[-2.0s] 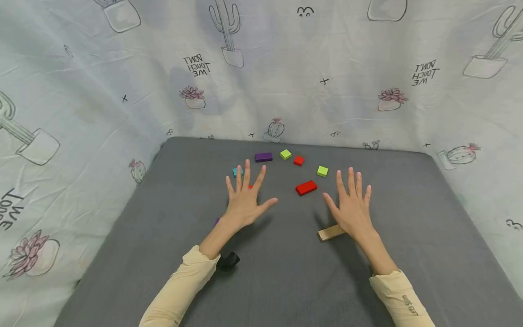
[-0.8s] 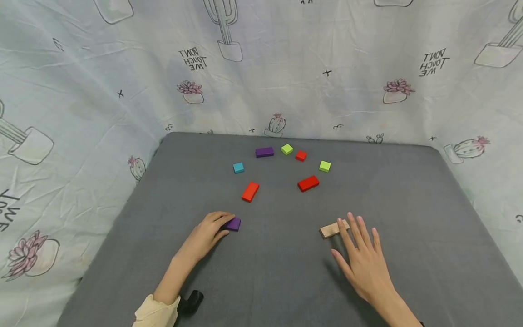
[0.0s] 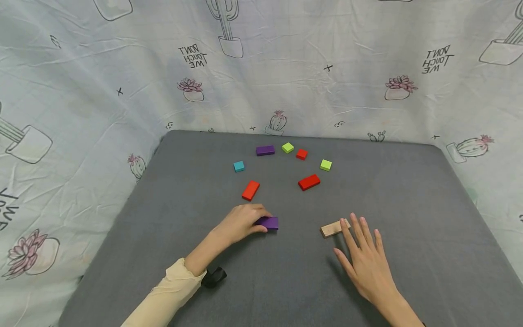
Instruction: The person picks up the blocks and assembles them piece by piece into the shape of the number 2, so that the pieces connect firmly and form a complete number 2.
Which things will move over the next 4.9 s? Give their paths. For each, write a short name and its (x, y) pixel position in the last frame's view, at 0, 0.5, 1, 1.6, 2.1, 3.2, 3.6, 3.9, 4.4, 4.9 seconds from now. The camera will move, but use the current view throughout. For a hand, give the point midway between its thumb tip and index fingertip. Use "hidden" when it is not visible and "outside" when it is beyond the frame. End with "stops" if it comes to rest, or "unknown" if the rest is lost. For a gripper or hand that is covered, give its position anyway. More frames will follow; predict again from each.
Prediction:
natural wood rectangular block: (335, 228) (335, 228) (335, 228) (335, 228) (339, 227) (332, 223) (322, 224) (313, 229) (309, 230) (308, 233)
right hand: (336, 238) (339, 237) (345, 234) (361, 212) (339, 229) (333, 227) (322, 229) (313, 233) (308, 234) (308, 237)

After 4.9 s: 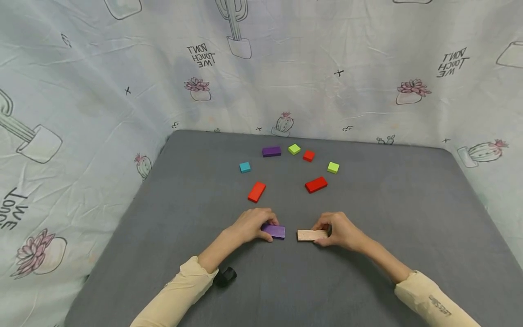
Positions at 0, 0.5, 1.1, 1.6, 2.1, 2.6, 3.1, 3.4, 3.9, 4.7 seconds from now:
natural wood rectangular block: (312, 235) (308, 234) (304, 234) (300, 234) (299, 235) (300, 234) (298, 233) stops
left hand: (273, 236) (272, 236) (272, 237) (272, 237) (273, 237) (273, 237) (273, 237) (273, 237) (272, 236) (262, 198)
right hand: (312, 239) (307, 239) (303, 238) (298, 239) (297, 239) (291, 239) (282, 237) stops

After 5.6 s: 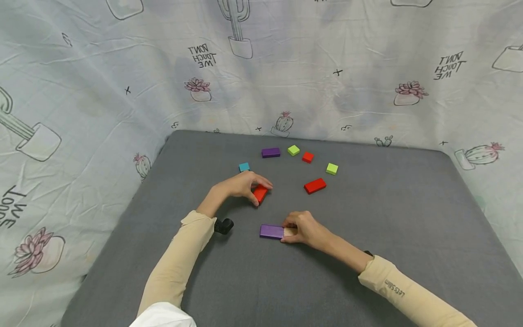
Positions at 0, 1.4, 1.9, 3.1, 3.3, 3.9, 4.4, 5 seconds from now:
red rectangular block: (259, 193) (267, 216) (267, 216) (271, 215) stops
left hand: (263, 198) (270, 223) (271, 223) (269, 216) (269, 218) (268, 227) stops
right hand: (279, 237) (281, 240) (281, 240) (281, 239) (281, 239) (282, 239) (282, 240) (306, 196)

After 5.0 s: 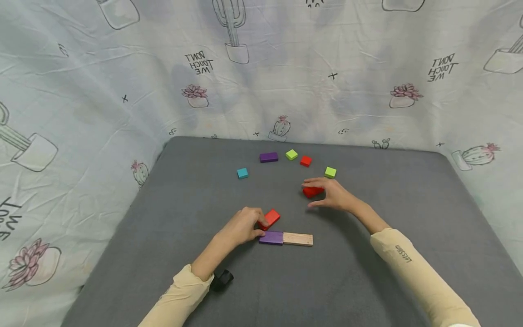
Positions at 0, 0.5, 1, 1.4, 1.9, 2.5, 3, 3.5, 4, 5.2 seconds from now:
red rectangular block: (313, 191) (309, 195) (310, 194) (311, 193) (305, 193) (296, 203) (282, 206) (278, 204) stops
right hand: (304, 198) (298, 200) (301, 198) (302, 196) (296, 197) (290, 208) (276, 212) (273, 210) (271, 209) (294, 185)

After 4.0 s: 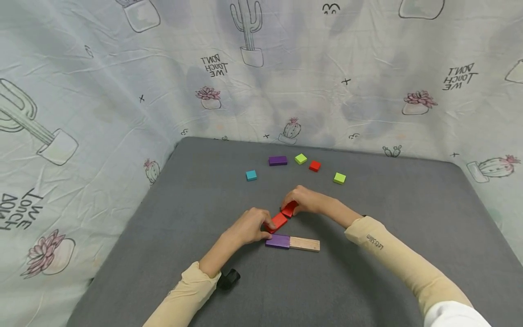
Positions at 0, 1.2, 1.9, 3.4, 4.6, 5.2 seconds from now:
small lime green square block: (339, 178) (339, 178) (340, 180) (336, 151) (294, 177) (298, 183)
right hand: (284, 214) (307, 189) (335, 180) (332, 149) (288, 179) (294, 185)

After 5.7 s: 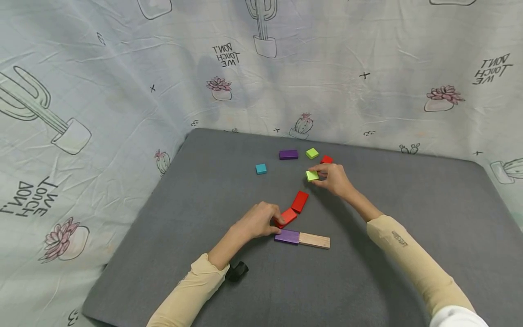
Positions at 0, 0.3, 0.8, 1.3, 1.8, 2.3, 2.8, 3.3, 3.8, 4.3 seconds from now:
small lime green square block: (312, 175) (310, 179) (307, 182) (307, 184) (305, 185) stops
right hand: (309, 177) (307, 179) (306, 182) (305, 185) (304, 186) (303, 186) (302, 186) (313, 174) (326, 157) (325, 161)

